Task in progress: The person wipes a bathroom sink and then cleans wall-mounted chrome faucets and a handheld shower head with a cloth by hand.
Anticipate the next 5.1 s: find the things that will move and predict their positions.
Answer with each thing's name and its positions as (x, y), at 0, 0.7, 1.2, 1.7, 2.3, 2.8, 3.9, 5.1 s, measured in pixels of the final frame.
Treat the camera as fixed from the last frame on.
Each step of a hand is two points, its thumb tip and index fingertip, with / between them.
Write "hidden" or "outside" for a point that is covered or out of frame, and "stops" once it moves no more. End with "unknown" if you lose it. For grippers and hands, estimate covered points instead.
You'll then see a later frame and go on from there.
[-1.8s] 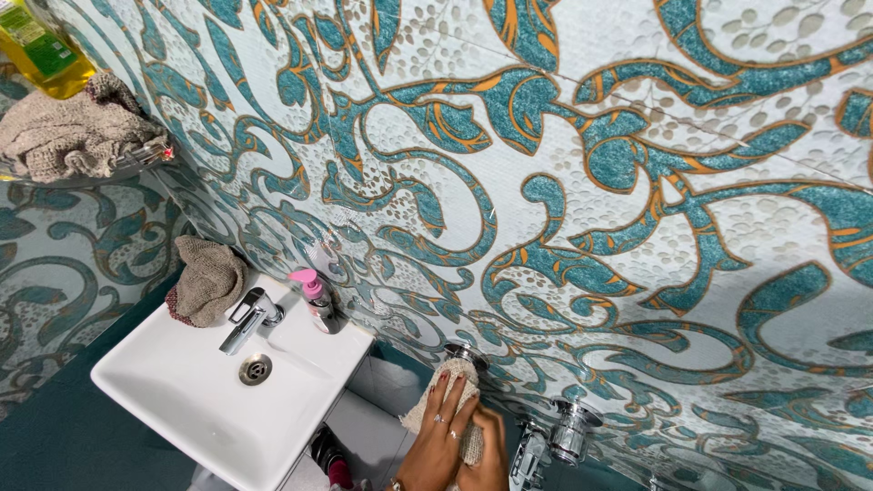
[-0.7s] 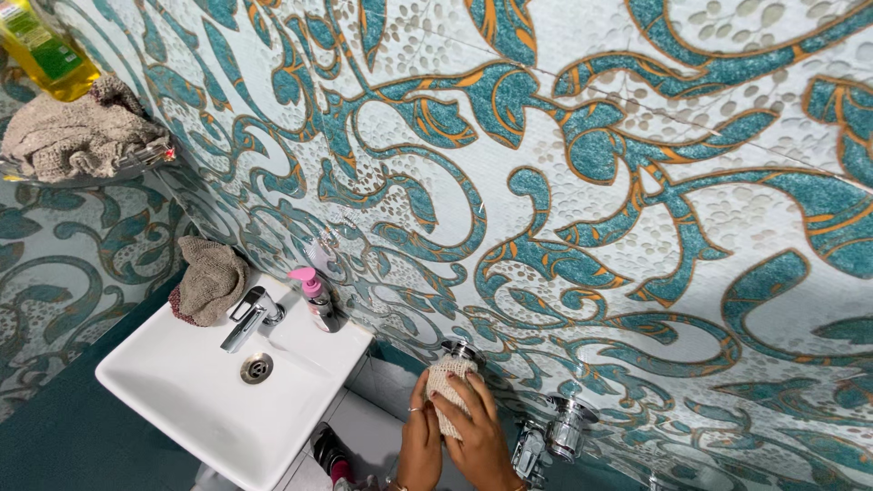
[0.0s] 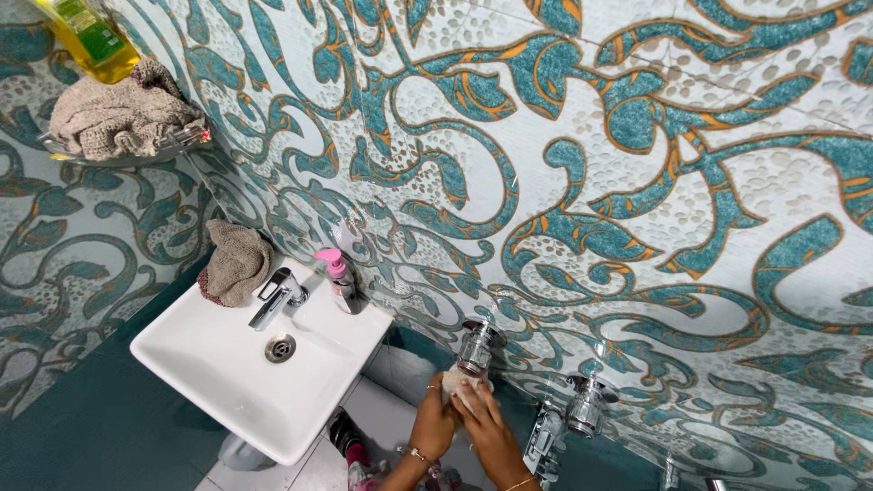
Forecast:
cream knitted cloth with fringed edge: (465, 386) (471, 355) (475, 374) (478, 348) (486, 360) (460, 383) (494, 394) (455, 357)
left hand: (452, 400)/(448, 372) (493, 376)/(499, 335) (511, 416)/(515, 390) (449, 373)/(441, 341) outside/(589, 487) outside (466, 340)/(478, 334) (443, 367)/(439, 351)
right hand: (475, 429)/(454, 397) (482, 380)/(507, 351) (503, 409)/(503, 388) (452, 369)/(446, 340) (438, 403)/(439, 395) (442, 431)/(427, 411) (529, 397)/(544, 393) (451, 374)/(459, 355)

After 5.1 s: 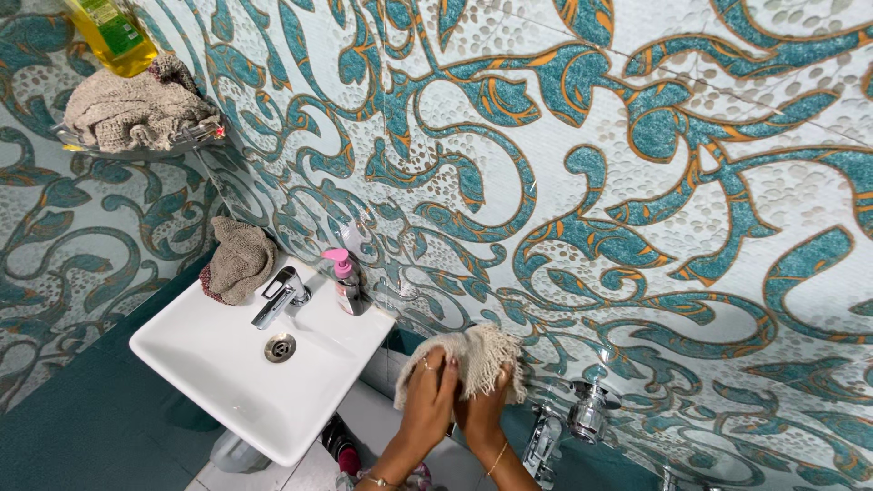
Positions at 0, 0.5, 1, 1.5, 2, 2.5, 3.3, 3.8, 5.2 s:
cream knitted cloth with fringed edge: (464, 363) (469, 357) (472, 368) (479, 372) (477, 371) (466, 356) (502, 408) (477, 370) (486, 357)
left hand: (452, 372)/(449, 357) (452, 387)/(453, 367) (399, 365)/(421, 354) (486, 408)/(477, 375) (487, 402)/(444, 368) (492, 386)/(458, 355) (500, 430)/(489, 426) (502, 402)/(506, 384) (477, 386)/(458, 357)
right hand: (459, 381)/(467, 361) (463, 382)/(475, 365) (464, 369)/(455, 350) (468, 378)/(472, 356) (452, 373)/(454, 367) (455, 377)/(473, 354) (493, 418)/(493, 395) (471, 397)/(480, 368) (485, 397)/(481, 371)

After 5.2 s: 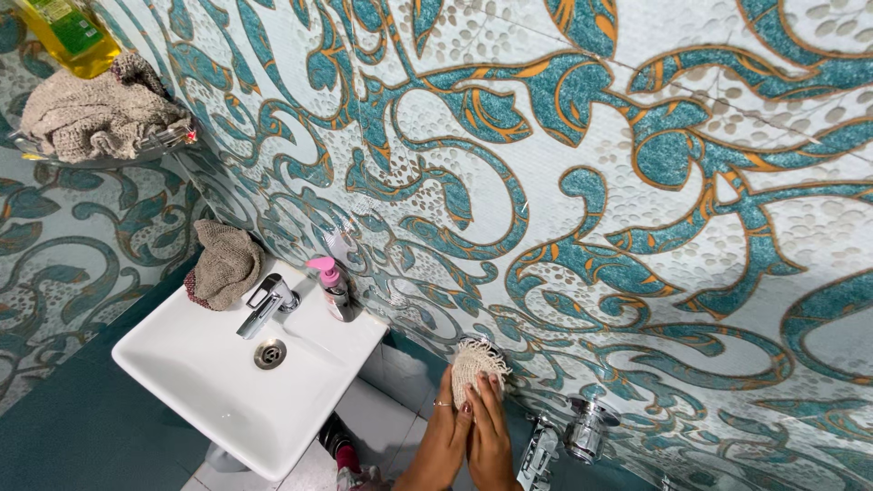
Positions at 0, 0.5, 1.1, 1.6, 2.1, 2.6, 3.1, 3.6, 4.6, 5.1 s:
cream knitted cloth with fringed edge: (476, 371) (479, 363) (461, 417) (477, 374) (473, 401) (473, 366) (463, 406) (462, 355) (455, 428) (505, 370)
left hand: (465, 403)/(448, 370) (471, 382)/(469, 353) (465, 442)/(474, 417) (436, 371)/(424, 353) (446, 403)/(455, 395) (444, 372)/(458, 367) (434, 401)/(438, 387) (484, 366)/(487, 341) (447, 434)/(447, 403) (463, 364)/(468, 338)
right hand: (474, 413)/(471, 386) (483, 405)/(483, 369) (478, 439)/(470, 419) (466, 391)/(466, 374) (457, 417)/(458, 409) (452, 374)/(448, 361) (455, 417)/(461, 402) (488, 395)/(493, 374) (463, 442)/(471, 410) (512, 387)/(533, 380)

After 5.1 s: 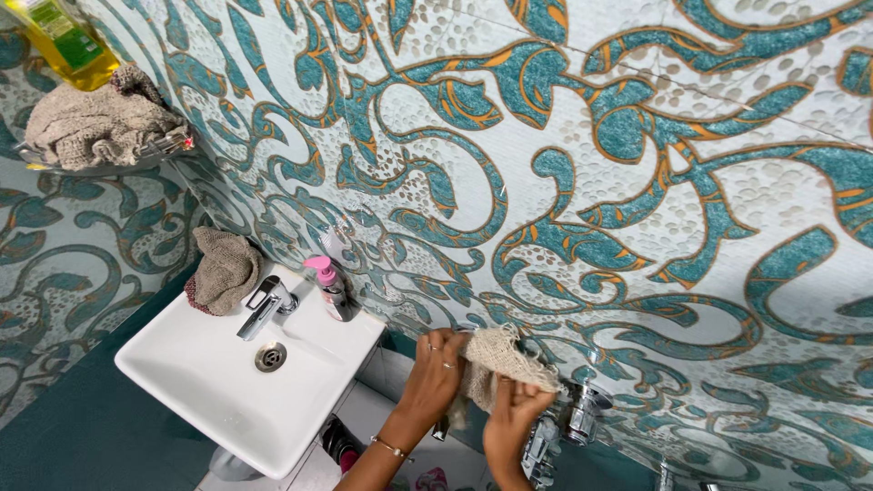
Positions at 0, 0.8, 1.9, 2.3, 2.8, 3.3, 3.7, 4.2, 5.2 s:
cream knitted cloth with fringed edge: (499, 364) (470, 384) (458, 385) (470, 365) (475, 376) (491, 361) (480, 360) (462, 372) (431, 417)
left hand: (458, 360)/(462, 334) (440, 378)/(436, 363) (433, 378)/(431, 357) (478, 372)/(480, 347) (465, 368)/(452, 347) (458, 361)/(444, 341) (462, 372)/(465, 359) (449, 371)/(452, 347) (407, 416)/(409, 388)
right hand: (507, 381)/(527, 374) (466, 401)/(469, 385) (460, 415)/(464, 389) (443, 395)/(466, 372) (463, 405)/(481, 380) (492, 406)/(508, 381) (470, 383)/(475, 364) (452, 406)/(473, 397) (414, 441)/(429, 417)

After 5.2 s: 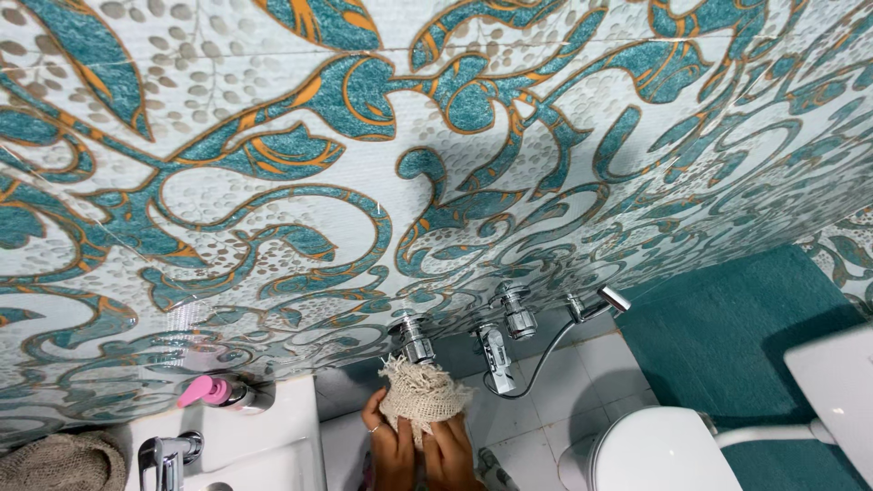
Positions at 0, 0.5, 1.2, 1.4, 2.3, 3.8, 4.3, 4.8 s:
cream knitted cloth with fringed edge: (421, 396) (411, 348) (439, 398) (419, 335) (422, 387) (454, 383) (428, 388) (423, 409)
left hand: (400, 411)/(383, 389) (400, 381)/(394, 361) (432, 419)/(422, 402) (435, 370)/(440, 346) (450, 414)/(459, 390) (453, 420)/(468, 403) (395, 416)/(414, 396) (398, 439)/(398, 417)
right hand: (427, 428)/(423, 400) (391, 388)/(383, 367) (473, 407)/(476, 385) (450, 374)/(461, 343) (439, 417)/(433, 390) (427, 410)/(442, 386) (387, 411)/(394, 390) (395, 425)/(401, 405)

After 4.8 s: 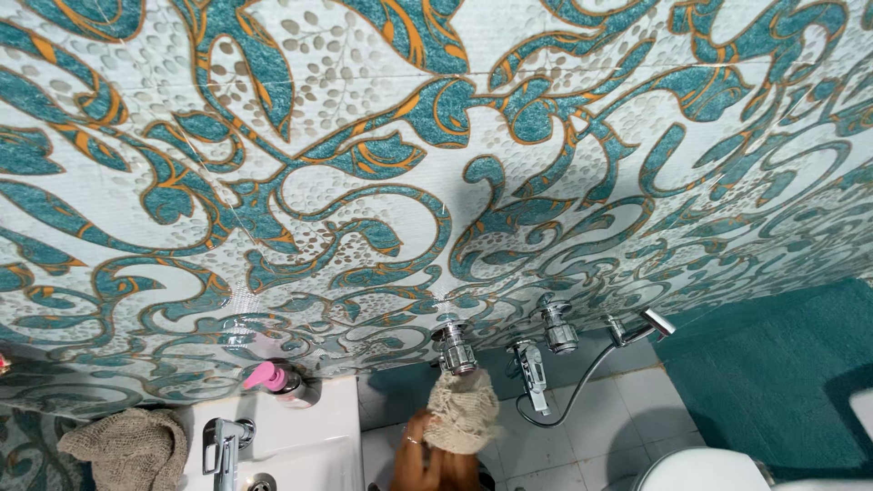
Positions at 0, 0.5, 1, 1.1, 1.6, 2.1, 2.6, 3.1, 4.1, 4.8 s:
cream knitted cloth with fringed edge: (461, 412) (460, 354) (487, 381) (510, 352) (459, 361) (455, 434) (456, 392) (470, 415) (465, 416) (481, 404)
left hand: (436, 438)/(437, 416) (467, 384)/(471, 348) (513, 424)/(516, 390) (504, 415)/(497, 372) (433, 410)/(435, 387) (445, 430)/(441, 419) (443, 357)/(436, 341) (457, 407)/(453, 396) (451, 397)/(443, 371) (475, 408)/(456, 390)
right hand: (432, 426)/(438, 406) (447, 370)/(452, 379) (486, 379)/(481, 375) (492, 374)/(489, 365) (433, 398)/(427, 386) (470, 452)/(468, 429) (455, 364)/(458, 346) (470, 420)/(460, 393) (466, 407)/(461, 375) (495, 409)/(486, 385)

